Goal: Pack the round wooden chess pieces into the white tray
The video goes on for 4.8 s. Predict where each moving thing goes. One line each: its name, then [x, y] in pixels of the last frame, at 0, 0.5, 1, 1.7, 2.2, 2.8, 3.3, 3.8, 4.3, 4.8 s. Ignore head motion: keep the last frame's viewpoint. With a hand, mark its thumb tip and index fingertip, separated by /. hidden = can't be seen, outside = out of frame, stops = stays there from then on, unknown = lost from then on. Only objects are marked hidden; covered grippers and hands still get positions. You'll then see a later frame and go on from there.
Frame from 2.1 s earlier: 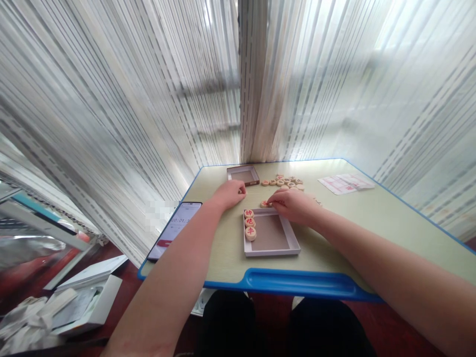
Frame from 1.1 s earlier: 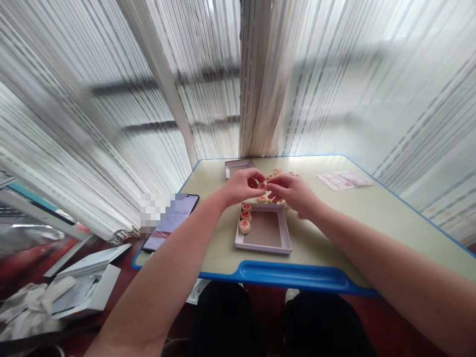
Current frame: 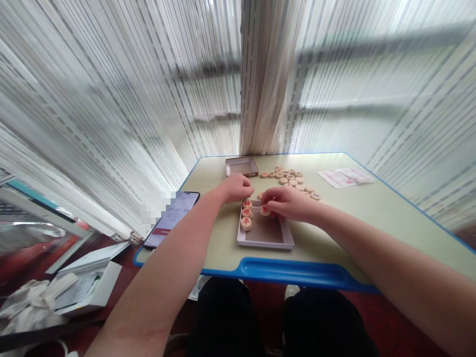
white square tray: [265, 225] [271, 214] stops
round wooden chess piece with red character: [266, 210] [268, 197] [266, 206] [262, 219] [260, 221] [255, 222] stops
left hand: [250, 192]/[248, 197] [248, 191]/[251, 193] [248, 193]/[251, 193] [255, 195]/[252, 195] [260, 186]/[250, 194] [263, 182]/[251, 194] [254, 168]/[252, 194] [251, 167]/[251, 192] [254, 167]/[261, 187] [260, 171]/[261, 189]
right hand: [267, 206]/[262, 208] [268, 193]/[266, 195] [268, 202]/[265, 205] [267, 218]/[266, 219] [269, 218]/[262, 220] [261, 220]/[262, 222] [262, 216]/[261, 218] [278, 182]/[272, 184] [289, 188]/[282, 189] [288, 185]/[280, 190]

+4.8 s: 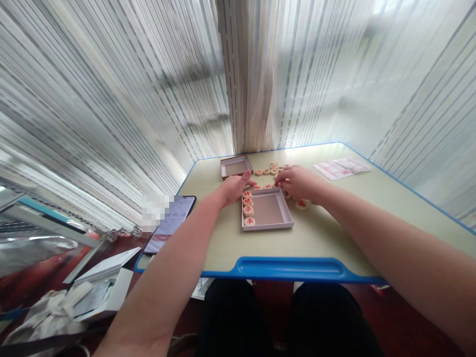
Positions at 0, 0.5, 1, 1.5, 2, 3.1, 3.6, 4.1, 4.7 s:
round wooden chess piece with red character: hidden [251, 184] [251, 184] [251, 184] [251, 184] [251, 184] [251, 184] [254, 179] [260, 176]
left hand: [251, 169]/[256, 187] [249, 169]/[252, 184] [249, 167]/[254, 179] [246, 163]/[256, 174] [248, 161]/[261, 172] [246, 179]/[250, 178] [249, 180]/[246, 175] [258, 183]/[254, 173] [265, 180]/[260, 172]
right hand: [282, 181]/[275, 185] [280, 178]/[274, 181] [276, 170]/[273, 168] [303, 171]/[294, 163] [297, 177]/[283, 169] [278, 179]/[268, 180] [271, 187]/[265, 188] [275, 181]/[269, 182] [264, 176]/[262, 177]

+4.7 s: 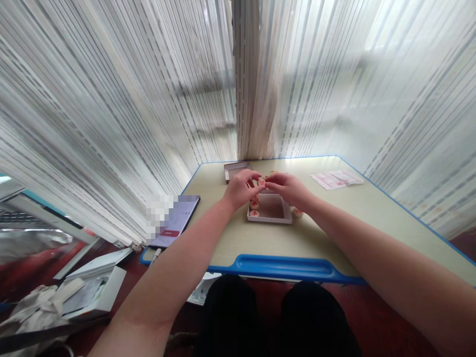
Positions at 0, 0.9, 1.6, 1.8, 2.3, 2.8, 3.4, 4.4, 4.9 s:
round wooden chess piece with red character: [262, 182] [257, 210] [254, 209] [254, 210] stops
round wooden chess piece with red character: hidden hidden hidden hidden hidden hidden hidden [289, 189] [270, 196]
left hand: [267, 187]/[262, 179] [242, 187]/[251, 184] [245, 188]/[252, 189] [247, 185]/[253, 188] [248, 183]/[251, 189] [253, 186]/[253, 191] stops
right hand: [266, 183]/[263, 184] [262, 211]/[261, 210] [256, 214]/[257, 212] [257, 213]/[255, 213] [266, 194]/[261, 197] [311, 177]/[312, 176] [299, 192]/[300, 190] [285, 187]/[291, 188] [270, 194]/[273, 195]

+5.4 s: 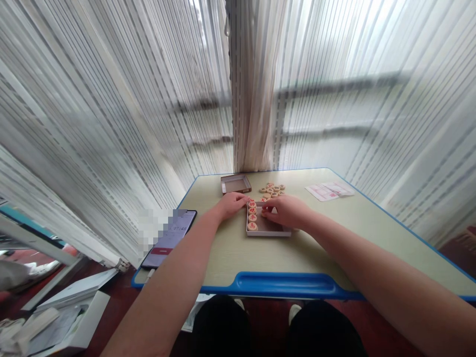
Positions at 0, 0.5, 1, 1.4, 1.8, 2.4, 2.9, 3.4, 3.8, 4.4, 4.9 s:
right hand: [265, 211]/[263, 210] [270, 216]/[263, 213] [260, 211]/[260, 209] [261, 208]/[261, 207] [264, 210]/[262, 211] [266, 212]/[260, 214] [266, 212]/[260, 213] [265, 213]/[259, 213] [291, 193]/[291, 193] [290, 195]/[299, 198] [291, 193]/[294, 196]

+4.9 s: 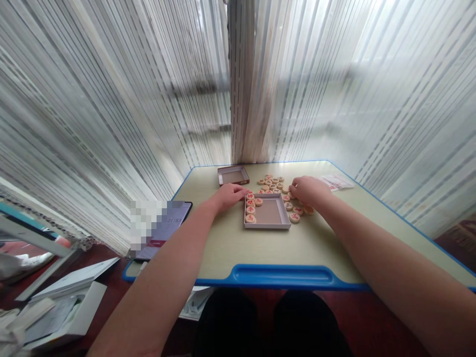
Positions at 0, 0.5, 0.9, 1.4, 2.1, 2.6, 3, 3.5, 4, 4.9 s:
left hand: [250, 190]/[249, 195] [250, 191]/[249, 195] [251, 191]/[249, 195] [252, 192]/[250, 196] [253, 193]/[252, 193] [252, 193]/[250, 191] [253, 194]/[251, 192] [260, 196]/[256, 200] [260, 184]/[255, 192] [285, 187]/[279, 192]
right hand: [290, 186]/[293, 189] [288, 175]/[285, 173] [287, 178]/[284, 178] [291, 186]/[285, 186] [291, 197]/[294, 198] [295, 198]/[291, 194] [299, 199]/[295, 195] [314, 231]/[303, 202] [307, 222]/[302, 200] [286, 197]/[284, 193]

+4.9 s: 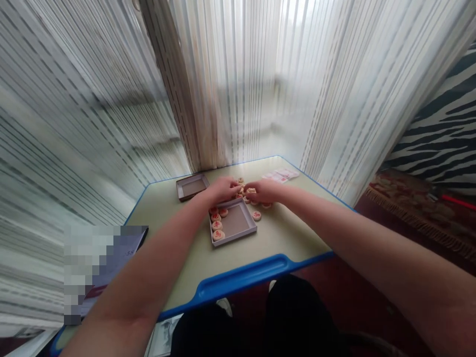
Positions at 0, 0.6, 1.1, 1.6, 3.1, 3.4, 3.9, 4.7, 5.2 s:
left hand: [242, 187]/[239, 192] [243, 190]/[242, 189] [240, 186]/[242, 187] [240, 184]/[242, 188] [241, 192]/[238, 189] [238, 190]/[239, 189] [238, 186]/[238, 188] [231, 175]/[234, 174] [212, 177]/[218, 176]
right hand: [244, 196]/[244, 192] [245, 191]/[246, 190] [246, 190]/[247, 190] [249, 192]/[247, 190] [260, 189]/[262, 186] [260, 187]/[260, 184] [250, 185]/[251, 183] [252, 186]/[247, 187] [253, 185]/[249, 187]

